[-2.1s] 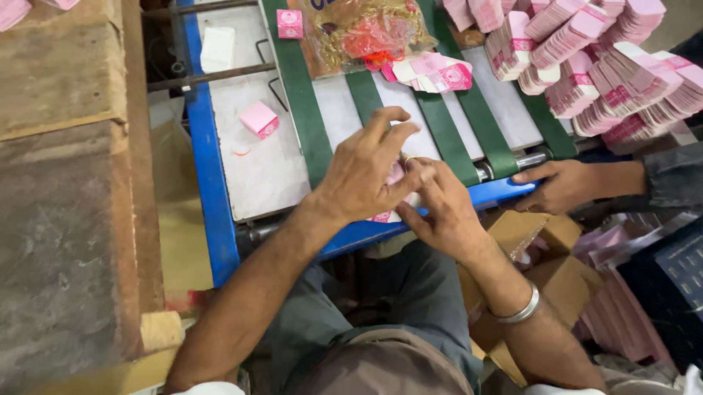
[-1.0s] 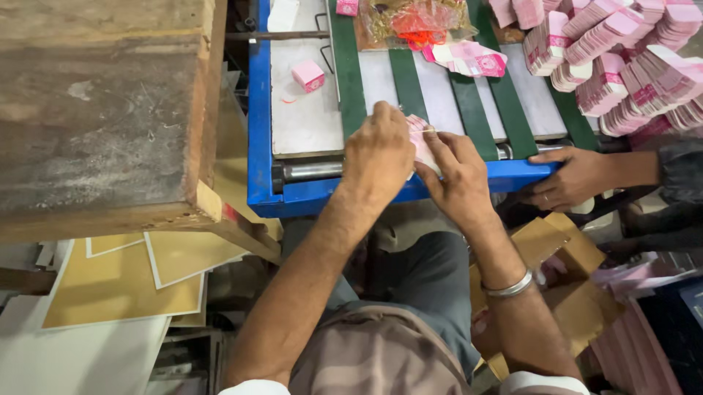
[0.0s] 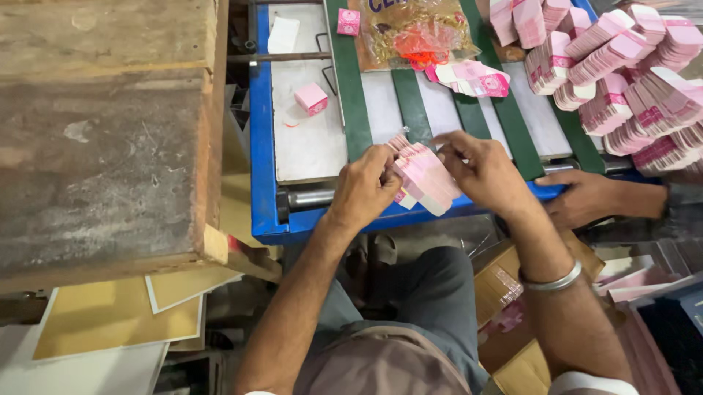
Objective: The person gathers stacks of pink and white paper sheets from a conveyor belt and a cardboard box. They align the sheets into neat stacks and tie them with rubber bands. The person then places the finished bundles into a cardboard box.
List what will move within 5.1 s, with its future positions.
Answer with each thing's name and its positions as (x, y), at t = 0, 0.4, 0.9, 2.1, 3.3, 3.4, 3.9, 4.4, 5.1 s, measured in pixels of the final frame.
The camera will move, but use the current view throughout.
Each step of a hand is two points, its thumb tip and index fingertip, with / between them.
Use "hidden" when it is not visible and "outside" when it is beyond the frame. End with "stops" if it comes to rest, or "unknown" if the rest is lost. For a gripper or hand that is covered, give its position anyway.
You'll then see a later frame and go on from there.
banded stack of pink and white sheets: (422, 176) (421, 178) (428, 186) (407, 129) (404, 138) (407, 131) (446, 85) (494, 166) (487, 216)
left hand: (392, 172)/(391, 158) (396, 172)/(392, 154) (398, 176)/(396, 160) (349, 162)/(343, 134) (404, 164)/(399, 121) (400, 171)/(395, 127) (436, 111)/(441, 43) (472, 178)/(519, 123) (566, 187)/(584, 132)
right hand: (446, 158)/(438, 143) (451, 163)/(433, 153) (426, 157)/(416, 151) (421, 144)/(422, 114) (397, 152)/(421, 120) (395, 154)/(421, 122) (447, 111)/(457, 80) (475, 188)/(519, 162) (468, 203)/(506, 190)

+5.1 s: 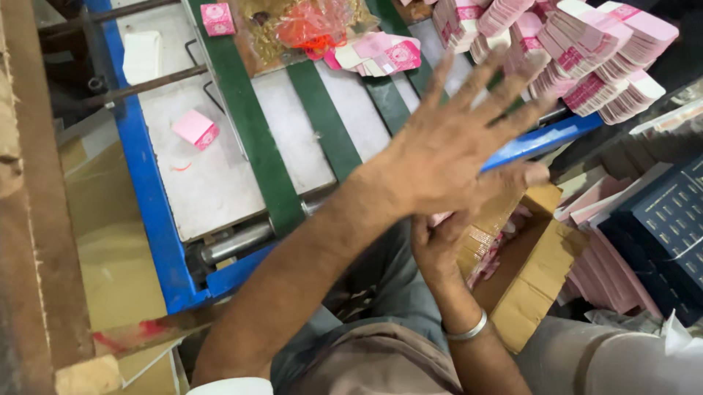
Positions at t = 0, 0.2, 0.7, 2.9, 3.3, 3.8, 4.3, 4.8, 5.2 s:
banded stack of pink and white sheets: (442, 218) (432, 218) (461, 209) outside hidden hidden hidden hidden hidden
open cardboard box: (516, 258) (516, 258) (516, 258) (516, 258) (516, 258) (516, 258) (516, 258) (514, 223) (516, 217)
left hand: (516, 189)/(527, 113) (516, 208)/(519, 127) (501, 182)/(472, 133) (357, 237)/(317, 193) (356, 251)/(321, 191) (336, 258)/(313, 192) (404, 303)/(407, 252) (495, 274)/(490, 264) (449, 243)/(452, 233)
right hand: (419, 206)/(455, 186) (415, 207)/(456, 185) (421, 206)/(470, 183) outside (511, 301)/(525, 298) (461, 367)/(472, 376) (446, 373)/(450, 377) (453, 267)/(454, 260) (440, 267)/(437, 262)

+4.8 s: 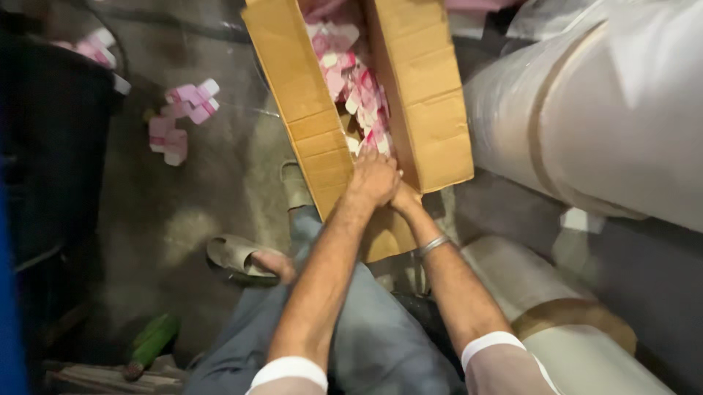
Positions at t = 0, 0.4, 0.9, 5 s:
open cardboard box: (362, 99) (363, 81) (333, 54) (293, 93)
left hand: (401, 171)/(390, 159) (333, 177)/(328, 162) (318, 128)/(317, 123) (275, 58)/(239, 60)
right hand: (369, 182)/(365, 172) (354, 200)/(350, 193) (330, 69)/(342, 32) unknown

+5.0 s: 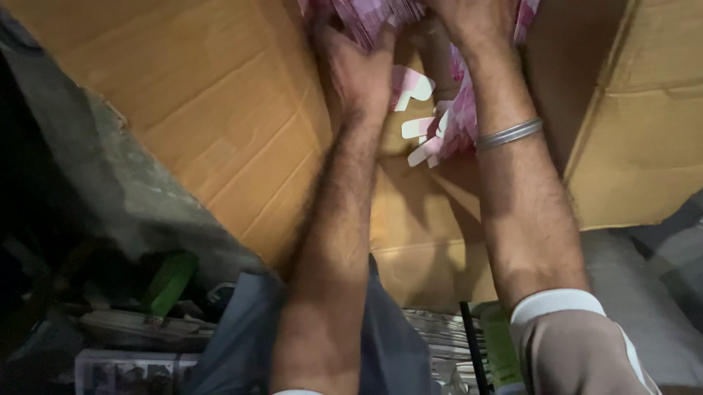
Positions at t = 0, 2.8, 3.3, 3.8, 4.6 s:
smaller bunch of pink and white sheets: (368, 16) hidden hidden (370, 7) (363, 151)
left hand: (391, 25)/(328, 1) outside/(330, 16) (402, 1)/(350, 9) outside (401, 203)/(348, 137)

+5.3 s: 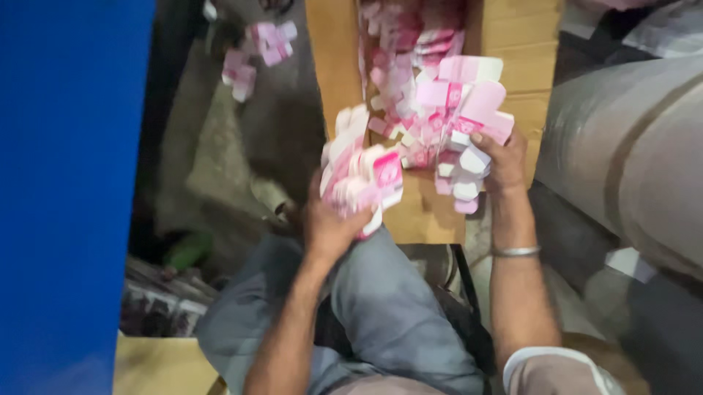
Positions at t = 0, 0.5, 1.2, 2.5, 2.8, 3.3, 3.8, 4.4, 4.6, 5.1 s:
smaller bunch of pink and white sheets: (360, 170) outside hidden hidden hidden hidden hidden hidden hidden hidden
larger bunch of pink and white sheets: (467, 121) (479, 172) hidden hidden hidden hidden hidden hidden hidden hidden
left hand: (372, 211)/(329, 170) outside/(230, 329) unknown
right hand: (470, 142)/(478, 125) (503, 238)/(511, 197) unknown

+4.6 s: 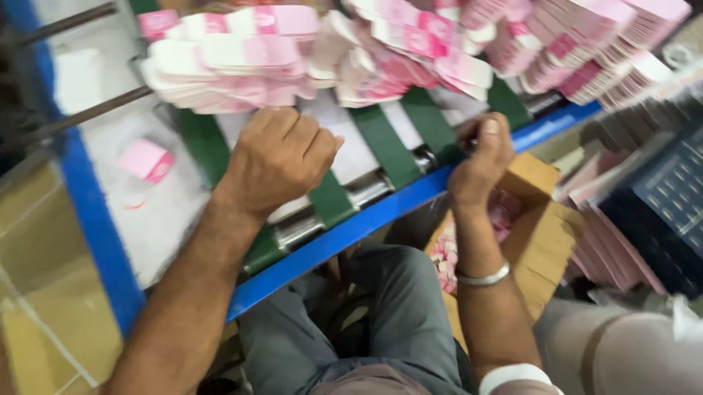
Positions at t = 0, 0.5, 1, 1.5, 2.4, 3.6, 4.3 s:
left hand: (335, 135)/(315, 144) (296, 182)/(307, 166) (279, 205)/(276, 187) (297, 221)/(287, 203) (327, 219)/(326, 204) (379, 249)/(371, 232) (485, 198)/(489, 175)
right hand: (495, 121)/(469, 132) (487, 153)/(468, 155) (488, 164)/(476, 170) (480, 165)/(469, 172) (470, 176)/(460, 180) (505, 250)/(478, 253) (456, 226)/(474, 202)

